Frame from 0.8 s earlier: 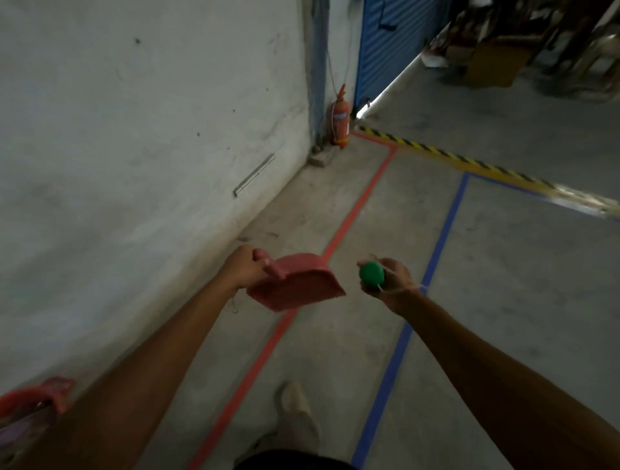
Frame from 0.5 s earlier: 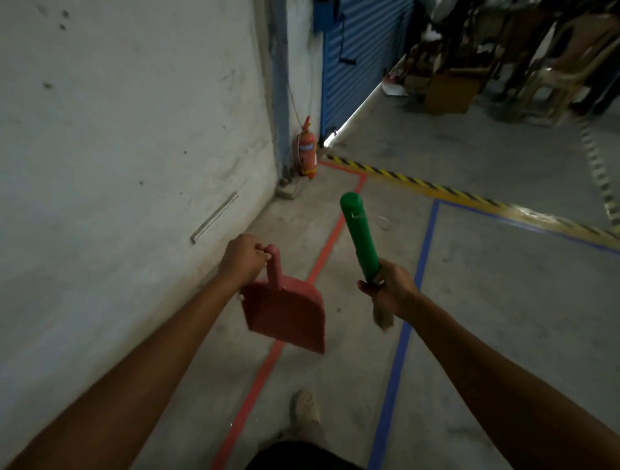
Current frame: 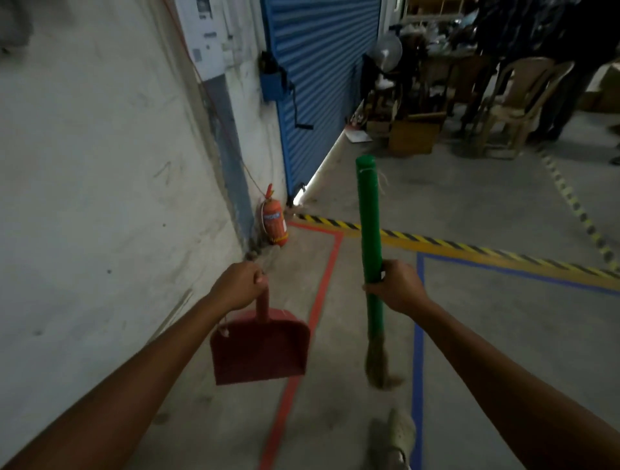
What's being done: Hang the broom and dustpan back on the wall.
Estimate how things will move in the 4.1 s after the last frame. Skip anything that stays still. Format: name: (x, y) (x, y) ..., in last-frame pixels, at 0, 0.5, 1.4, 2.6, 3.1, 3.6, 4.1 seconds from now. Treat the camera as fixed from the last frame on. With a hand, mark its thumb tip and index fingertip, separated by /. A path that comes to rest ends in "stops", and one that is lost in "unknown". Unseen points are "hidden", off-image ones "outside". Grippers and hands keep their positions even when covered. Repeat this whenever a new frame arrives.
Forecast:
red plastic dustpan: (261, 344) (337, 187) (325, 50) outside outside outside outside
green-handled broom: (373, 276) (367, 151) (340, 47) outside outside outside outside
left hand: (263, 281)/(255, 287) (318, 142)/(306, 149) outside outside outside outside outside
right hand: (364, 286)/(370, 273) (364, 129)/(367, 128) (337, 7)/(339, 4) outside outside outside outside

